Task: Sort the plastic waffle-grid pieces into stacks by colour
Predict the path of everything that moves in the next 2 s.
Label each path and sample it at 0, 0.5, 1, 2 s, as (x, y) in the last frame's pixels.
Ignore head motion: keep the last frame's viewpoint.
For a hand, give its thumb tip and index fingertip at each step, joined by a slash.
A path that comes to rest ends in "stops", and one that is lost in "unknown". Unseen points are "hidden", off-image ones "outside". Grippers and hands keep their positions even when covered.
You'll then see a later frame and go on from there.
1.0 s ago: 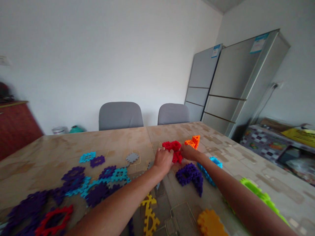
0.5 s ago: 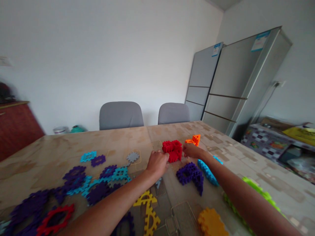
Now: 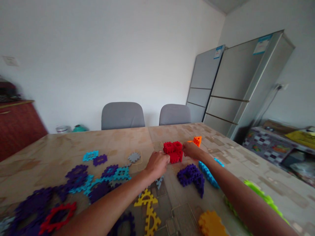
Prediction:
left hand: (170, 164)/(170, 158) (147, 164)/(151, 165) (111, 169)/(114, 170) (11, 209)/(25, 198)
right hand: (178, 152)/(178, 148) (164, 149)/(162, 143) (164, 149)/(163, 145) (53, 233)/(62, 205)

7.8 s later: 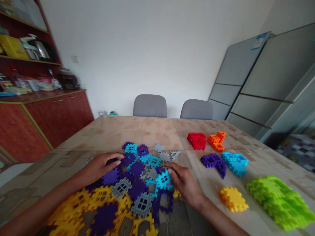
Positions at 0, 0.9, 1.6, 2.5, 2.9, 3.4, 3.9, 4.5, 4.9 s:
light blue window piece: (163, 180) (158, 192) (183, 221) (174, 228) (176, 230) (176, 235) (173, 228) (169, 222) (160, 217)
light blue window piece: (154, 161) (155, 162) (147, 167) (163, 207) (170, 219) (170, 225) (172, 222) (168, 218) (159, 213)
left hand: (122, 162)/(125, 159) (150, 166)/(159, 157) (145, 173)/(152, 157) (159, 221)/(170, 186) outside/(176, 197) outside/(181, 208) outside/(181, 204) (169, 235)/(172, 207) (159, 229)/(166, 202)
right hand: (168, 170)/(162, 170) (156, 209)/(158, 178) outside/(170, 214) outside/(173, 214) (189, 235)/(179, 214) outside/(178, 215) outside/(178, 211) (183, 192)/(176, 190) (177, 182)/(172, 181)

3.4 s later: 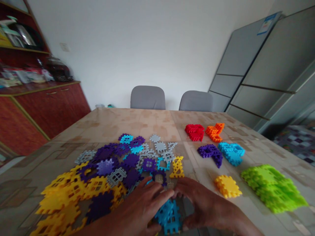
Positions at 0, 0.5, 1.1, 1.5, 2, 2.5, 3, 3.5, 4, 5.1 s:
light blue window piece: (171, 220) (168, 214) (164, 208) (156, 204) (157, 206) stops
light blue window piece: (165, 211) (167, 208) (163, 205) (155, 200) (157, 203) (157, 203) (158, 202) (155, 182) (158, 202) (158, 203)
light blue square frame piece: (163, 164) (163, 164) (163, 164) (163, 164) (159, 159) (159, 193) (172, 187) (179, 177) (182, 186) hidden
left hand: (155, 227)/(176, 196) (165, 228)/(176, 192) (164, 220)/(168, 195) (154, 214)/(162, 191) (141, 172)/(149, 161) (141, 169)/(150, 159) (154, 210)/(158, 187) (148, 197)/(156, 167) (152, 213)/(163, 182) (131, 176)/(132, 173)
right hand: (184, 232)/(173, 202) (184, 229)/(174, 198) (178, 181)/(172, 179) (173, 172)/(168, 171) (164, 163)/(161, 163) (166, 207)/(163, 209) (179, 197)/(175, 198) (185, 186)/(181, 187) (188, 188)/(184, 188) (147, 186)/(146, 172)

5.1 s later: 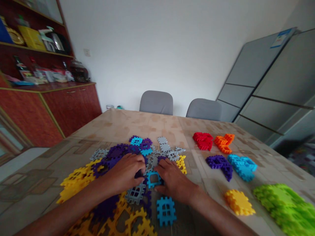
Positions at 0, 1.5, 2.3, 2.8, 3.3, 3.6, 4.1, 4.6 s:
light blue window piece: (136, 141) (138, 140) (138, 143) (132, 137) (130, 140) (130, 149) (130, 148) (167, 209)
light blue square frame piece: (154, 179) (192, 194) stops
left hand: (140, 179)/(142, 175) (140, 151)/(144, 146) (140, 145)/(144, 140) (137, 138)/(137, 134) (136, 137)/(136, 135) (134, 142)/(133, 140) (131, 154)/(136, 142) outside/(180, 190)
right hand: (155, 190)/(155, 176) (194, 207)/(181, 185) (194, 207)/(181, 184) (193, 207)/(182, 186) (192, 207)/(181, 186) (192, 206)/(181, 186) (192, 206)/(181, 185) (192, 207)/(181, 183)

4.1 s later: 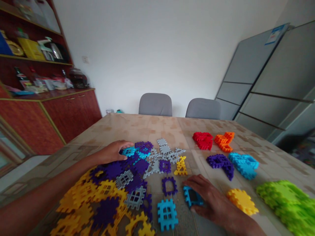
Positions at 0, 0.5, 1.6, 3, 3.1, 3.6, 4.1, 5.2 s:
light blue window piece: (129, 151) (168, 213) (166, 210) stops
light blue window piece: hidden (136, 153) (136, 153) (136, 152) (136, 152) (134, 154) (134, 150) (137, 162)
light blue arch frame piece: hidden hidden hidden (140, 163) (141, 161) (141, 165) (141, 169) (193, 195)
left hand: (130, 158)/(135, 145) outside/(181, 192) (136, 174)/(143, 165) (134, 157)/(138, 147) (134, 157)/(139, 147) (132, 151)/(137, 143) (132, 148)/(138, 144) (137, 167)/(143, 156)
right hand: (194, 208)/(182, 187) (193, 209)/(181, 185) (172, 184)/(162, 172) (144, 169)/(142, 162) (145, 167)/(143, 159) (144, 170)/(140, 164) (141, 180)/(139, 168) (201, 209)/(182, 182)

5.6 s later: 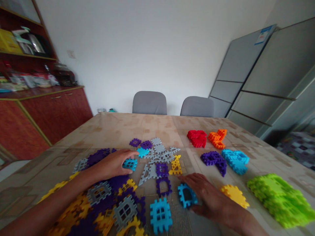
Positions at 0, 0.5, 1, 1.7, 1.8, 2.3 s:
light blue window piece: (161, 218) (161, 218) (162, 219) (163, 219) (163, 218) (160, 195)
light blue window piece: (161, 216) (161, 216) (162, 217) (163, 217) (163, 216) (160, 193)
light blue window piece: (160, 213) (160, 213) (161, 215) (163, 215) (163, 215) (159, 192)
light blue window piece: (130, 165) (151, 190) (160, 212) (162, 213) (162, 213) (159, 190)
left hand: (130, 171)/(139, 156) (152, 201)/(160, 173) (156, 235)/(169, 193) (153, 233)/(170, 192) (153, 230)/(169, 191) (152, 201)/(167, 170)
right hand: (196, 210)/(178, 180) (195, 209)/(179, 179) (194, 213)/(179, 179) (194, 214)/(179, 183) (193, 216)/(178, 183) (196, 221)/(184, 188)

